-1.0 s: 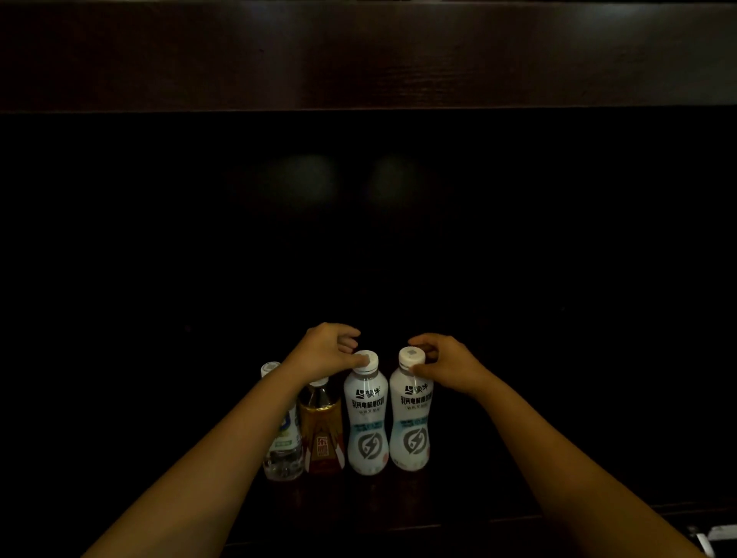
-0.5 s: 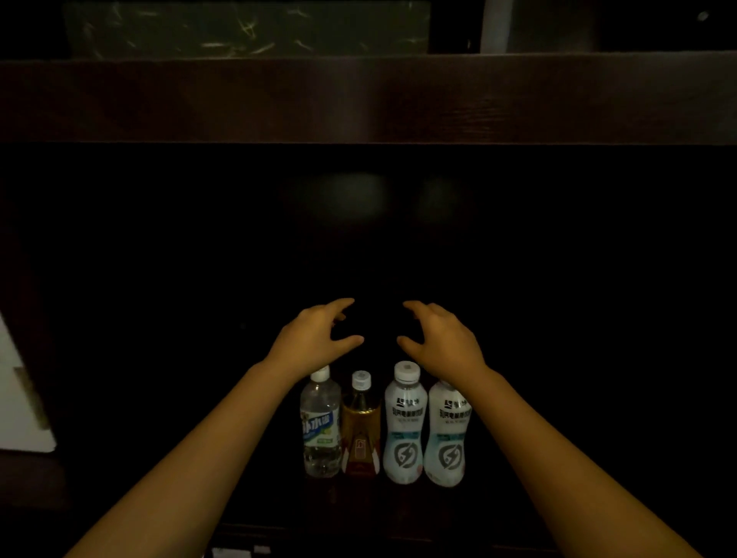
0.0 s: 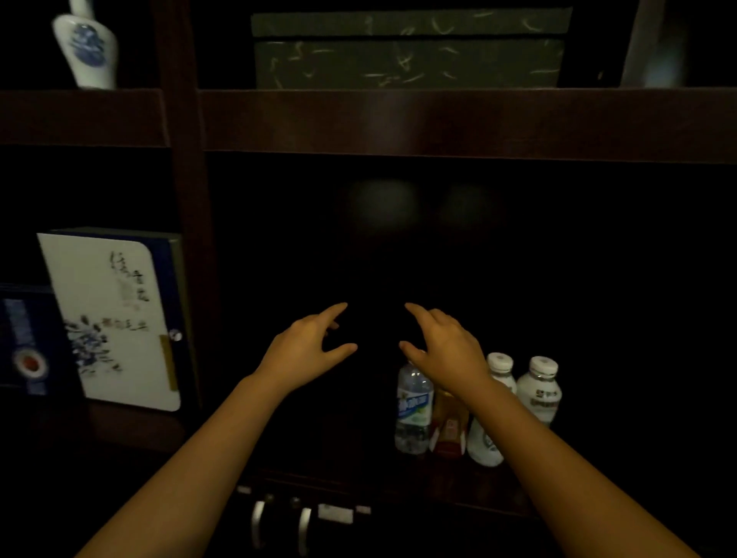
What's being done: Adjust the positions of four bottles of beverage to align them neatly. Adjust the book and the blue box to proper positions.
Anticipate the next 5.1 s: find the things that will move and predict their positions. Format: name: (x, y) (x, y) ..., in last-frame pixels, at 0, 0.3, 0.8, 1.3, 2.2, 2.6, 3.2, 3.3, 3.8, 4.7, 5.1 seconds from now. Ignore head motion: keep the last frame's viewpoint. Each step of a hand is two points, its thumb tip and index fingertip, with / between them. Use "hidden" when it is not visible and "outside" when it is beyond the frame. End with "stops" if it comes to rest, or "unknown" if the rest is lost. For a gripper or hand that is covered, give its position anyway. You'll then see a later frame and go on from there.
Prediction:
white and blue floral book-style box: (117, 321) (117, 321) (117, 321) (117, 321) (137, 318) (116, 319) (107, 320) (106, 319) (99, 319) (83, 312) (83, 312)
dark blue tea box: (28, 342) (28, 342) (28, 342) (28, 342) (28, 342) (28, 342) (28, 342) (28, 342) (28, 342) (55, 348) (56, 347)
left hand: (347, 345)/(337, 297) (194, 405)/(206, 350) (25, 398)/(50, 353) (34, 335)/(43, 305) (67, 273)/(66, 251) (54, 273)/(52, 252) (49, 276)/(46, 249) (49, 276)/(46, 249) (31, 281)/(36, 259) outside outside
right hand: (394, 340)/(402, 297) (263, 387)/(281, 339) (110, 387)/(138, 342) (139, 334)/(169, 298) (171, 292)/(205, 275) (155, 292)/(187, 277) (153, 295)/(189, 280) (153, 295)/(187, 280) (153, 297)/(188, 287) (5, 308)/(48, 290) (23, 314)/(43, 292)

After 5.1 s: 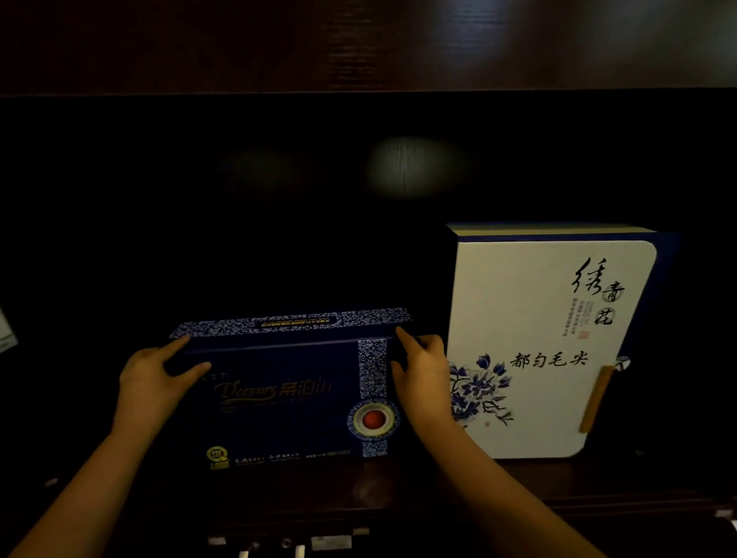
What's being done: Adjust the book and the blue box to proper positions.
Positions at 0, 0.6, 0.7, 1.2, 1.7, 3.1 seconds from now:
dark blue tea box: (295, 389) (302, 398) (301, 398) (304, 397) (304, 398) (310, 398)
left hand: (207, 371)/(183, 340) (202, 386)/(190, 342) (203, 388)/(193, 340) (208, 393)/(198, 347) (210, 394)/(198, 349) (240, 385)/(220, 334)
right hand: (397, 358)/(404, 322) (401, 373)/(401, 337) (400, 372)/(397, 335) (413, 376)/(407, 341) (403, 386)/(398, 341) (423, 387)/(419, 361)

